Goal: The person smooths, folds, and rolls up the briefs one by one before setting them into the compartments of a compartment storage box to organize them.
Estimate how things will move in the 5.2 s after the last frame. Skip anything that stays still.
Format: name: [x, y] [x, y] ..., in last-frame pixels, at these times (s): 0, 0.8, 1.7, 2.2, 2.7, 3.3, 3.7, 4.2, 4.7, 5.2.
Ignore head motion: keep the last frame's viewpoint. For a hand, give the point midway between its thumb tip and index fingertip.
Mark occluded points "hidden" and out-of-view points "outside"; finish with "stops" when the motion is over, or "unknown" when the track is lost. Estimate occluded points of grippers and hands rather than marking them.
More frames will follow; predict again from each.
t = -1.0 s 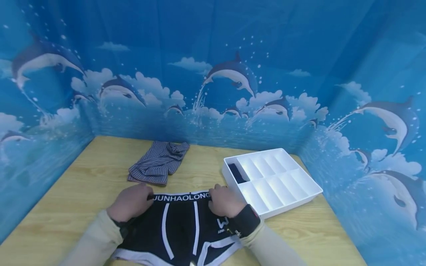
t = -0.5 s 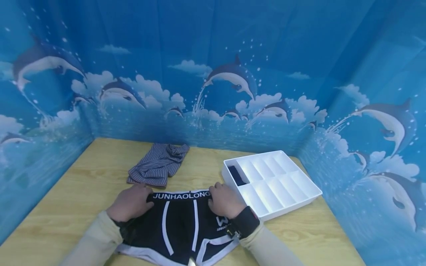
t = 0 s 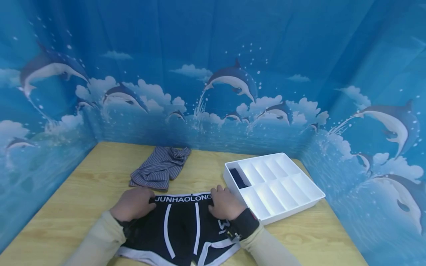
black briefs with white trim: [182, 225] [182, 227] [182, 224] [182, 224] [178, 222] [192, 224] [203, 224] [204, 228] [200, 225] [197, 222]
left hand: [153, 204] [139, 195] [139, 199] [138, 198] [142, 183] [188, 173] [208, 186] [214, 201] [196, 222] [189, 219]
right hand: [209, 200] [170, 215] [121, 265] [123, 265] [119, 249] [202, 237] [233, 238] [228, 234] [205, 216] [203, 210]

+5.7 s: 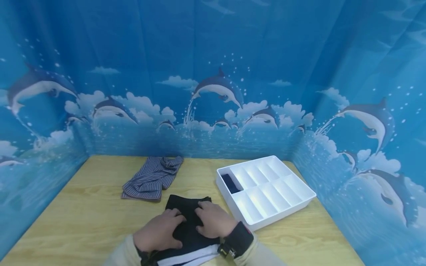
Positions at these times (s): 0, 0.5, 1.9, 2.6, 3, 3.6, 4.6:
black briefs with white trim: [190, 229] [190, 229] [178, 228] [178, 229] [179, 229] [179, 224] [179, 240]
left hand: [182, 235] [186, 239] [166, 228] [165, 229] [172, 235] [159, 251] [151, 249]
right hand: [195, 220] [192, 215] [191, 227] [194, 227] [192, 234] [195, 241] [200, 237]

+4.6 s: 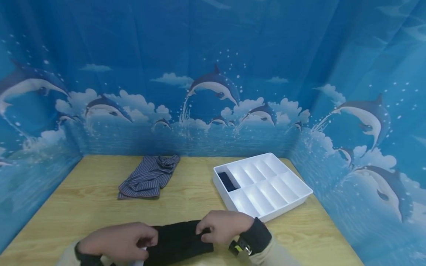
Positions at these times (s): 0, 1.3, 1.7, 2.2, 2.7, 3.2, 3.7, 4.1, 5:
black briefs with white trim: [176, 241] [167, 239] [167, 240] [162, 239] [166, 233] [177, 212] [177, 209] [178, 207] [178, 206]
left hand: [147, 251] [159, 239] [153, 241] [147, 227] [148, 229] [162, 237] [169, 238] [174, 243] [177, 227]
right hand: [197, 237] [174, 234] [183, 236] [177, 236] [184, 240] [187, 206] [184, 237] [184, 233] [182, 232]

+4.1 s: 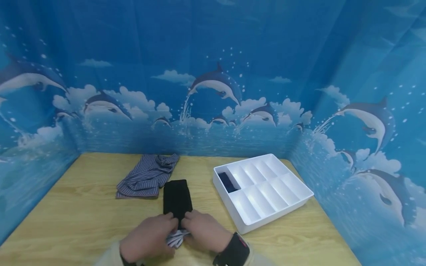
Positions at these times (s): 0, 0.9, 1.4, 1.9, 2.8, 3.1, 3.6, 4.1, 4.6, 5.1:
black briefs with white trim: [178, 208] [178, 207] [183, 210] [180, 211] [181, 215] [181, 217] [178, 219] [179, 219] [179, 220] [182, 226]
left hand: [173, 244] [176, 228] [175, 235] [177, 235] [177, 232] [175, 236] [172, 238] [175, 233] [175, 228] [178, 231]

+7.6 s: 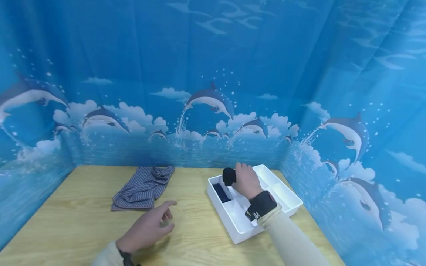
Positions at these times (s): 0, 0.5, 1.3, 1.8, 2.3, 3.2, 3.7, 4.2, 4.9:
black briefs with white trim: [230, 177] [230, 183] [234, 188] stops
blue-gray striped briefs: [143, 188] [143, 188] [143, 188] [143, 188] [152, 183] [148, 190] [157, 197] [166, 200] [168, 206]
left hand: [174, 213] [173, 217] [158, 182] [154, 185] [152, 188] [152, 212] [168, 220] [180, 225] [164, 223]
right hand: [233, 178] [233, 186] [198, 180] [195, 185] [194, 185] [192, 188] [189, 195] [184, 221] [186, 221]

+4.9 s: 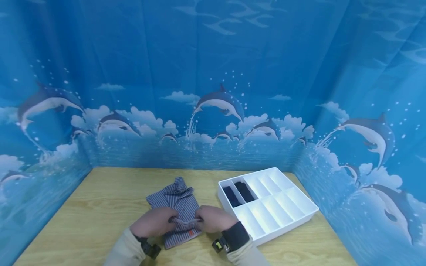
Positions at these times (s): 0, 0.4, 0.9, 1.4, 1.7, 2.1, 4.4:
blue-gray striped briefs: [176, 211] [176, 215] [171, 200] [174, 242] [173, 236] stops
left hand: [174, 226] [167, 213] [137, 181] [139, 211] [142, 205] [146, 224] [128, 212]
right hand: [196, 224] [196, 215] [205, 190] [206, 207] [198, 202] [194, 217] unknown

